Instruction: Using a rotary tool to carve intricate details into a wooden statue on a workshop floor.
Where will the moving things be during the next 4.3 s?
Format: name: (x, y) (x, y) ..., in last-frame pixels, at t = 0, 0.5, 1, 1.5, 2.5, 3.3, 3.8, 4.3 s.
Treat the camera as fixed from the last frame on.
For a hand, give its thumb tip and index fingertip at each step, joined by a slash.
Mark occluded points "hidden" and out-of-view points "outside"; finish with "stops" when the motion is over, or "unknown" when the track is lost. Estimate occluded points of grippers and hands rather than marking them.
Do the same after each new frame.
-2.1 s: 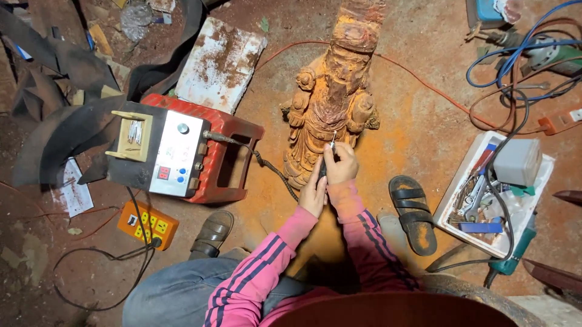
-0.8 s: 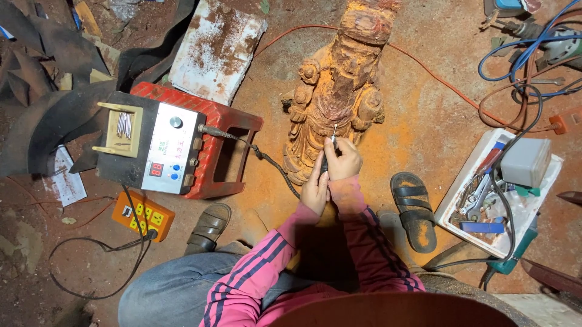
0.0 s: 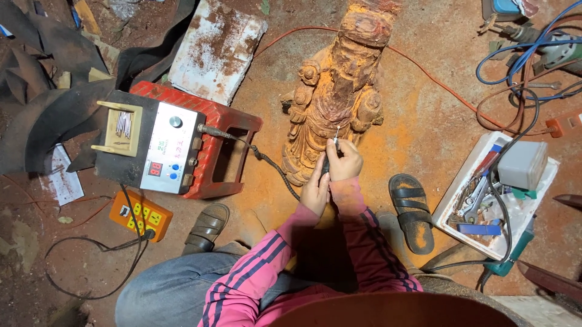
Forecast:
black rotary carving handpiece: (328, 160) (327, 160) (329, 160) (328, 160) (326, 161) (328, 165) (306, 178) (291, 193)
left hand: (326, 175)/(324, 153) (324, 176)/(322, 154) (328, 174)/(326, 152) (327, 175)/(325, 153) (324, 175)/(321, 154) (326, 178)/(324, 152) (304, 193)/(303, 174) (290, 206)/(287, 189)
right hand: (330, 140)/(331, 156) (327, 141)/(329, 155) (332, 139)/(332, 153) (330, 141)/(330, 155) (327, 142)/(328, 155) (329, 144)/(326, 152) (306, 168)/(307, 177) (292, 179)/(292, 192)

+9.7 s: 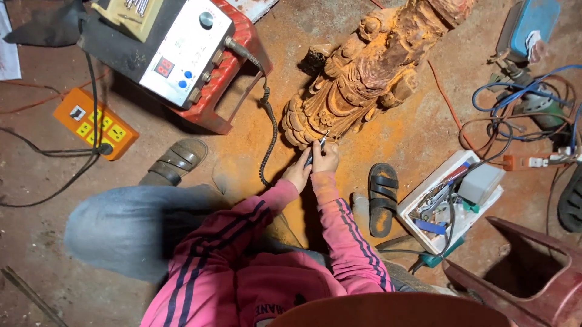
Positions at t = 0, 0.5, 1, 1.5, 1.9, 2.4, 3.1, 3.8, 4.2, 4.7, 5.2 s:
black rotary carving handpiece: (312, 155) (316, 155) (316, 156) (315, 156) (316, 155) (318, 155) (309, 145) (306, 145) (308, 144) (300, 149) (314, 141)
left hand: (311, 166)/(309, 147) (314, 167)/(312, 148) (315, 166)/(314, 147) (314, 166)/(312, 147) (315, 165)/(314, 146) (318, 165)/(317, 146) (307, 154)/(307, 137) (306, 155)/(305, 136) (309, 153)/(309, 136) (301, 159)/(299, 142) (313, 151)/(313, 133)
right hand: (315, 141)/(317, 152) (317, 141)/(319, 152) (319, 141)/(320, 149) (318, 141)/(319, 149) (320, 139)/(320, 149) (322, 139)/(323, 148) (317, 130)/(315, 140) (311, 129)/(309, 141) (315, 128)/(312, 140) (304, 134)/(304, 145) (319, 127)/(317, 141)

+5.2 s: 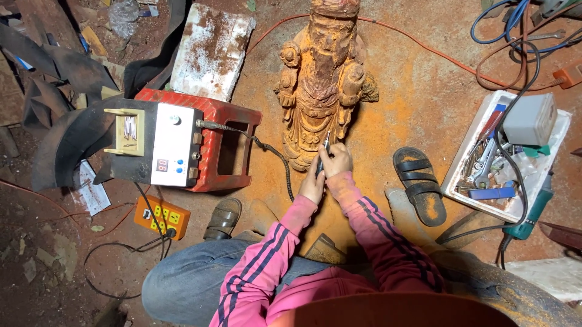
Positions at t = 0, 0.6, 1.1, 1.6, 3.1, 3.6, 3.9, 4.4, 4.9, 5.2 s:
black rotary carving handpiece: (322, 161) (318, 170) (318, 169) (324, 185) (334, 179) (311, 178) (293, 174) (294, 169) stops
left hand: (324, 170)/(318, 154) (320, 180)/(314, 164) (319, 180)/(314, 163) (324, 186)/(316, 175) (344, 184)/(339, 179) (317, 185)/(317, 179) (295, 179)/(299, 175) (296, 174)/(296, 170) stops
right hand: (319, 147)/(326, 159) (317, 155)/(323, 165) (316, 155)/(322, 165) (311, 165)/(320, 168) (318, 160)/(330, 169) (300, 162)/(310, 170) (286, 163)/(298, 171) (288, 157)/(301, 165) stops

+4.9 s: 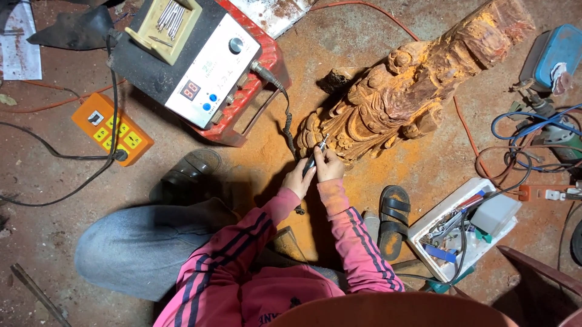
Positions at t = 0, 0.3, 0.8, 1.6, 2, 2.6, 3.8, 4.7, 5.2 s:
black rotary carving handpiece: (311, 163) (312, 163) (311, 162) (312, 162) (312, 162) (311, 163) (308, 176) (315, 177) (315, 177)
left hand: (314, 168)/(311, 162) (317, 170)/(312, 162) (311, 169)/(309, 163) (317, 170)/(312, 162) (316, 170)/(312, 161) (315, 172)/(311, 163) (310, 181)/(307, 183) (313, 182)/(312, 182) (312, 182)/(312, 182)
right hand: (316, 150)/(319, 162) (318, 150)/(320, 163) (315, 150)/(319, 162) (318, 150)/(321, 164) (318, 149)/(320, 162) (316, 151)/(319, 163) (313, 161)/(314, 172) (326, 160)/(327, 171) (327, 160)/(327, 170)

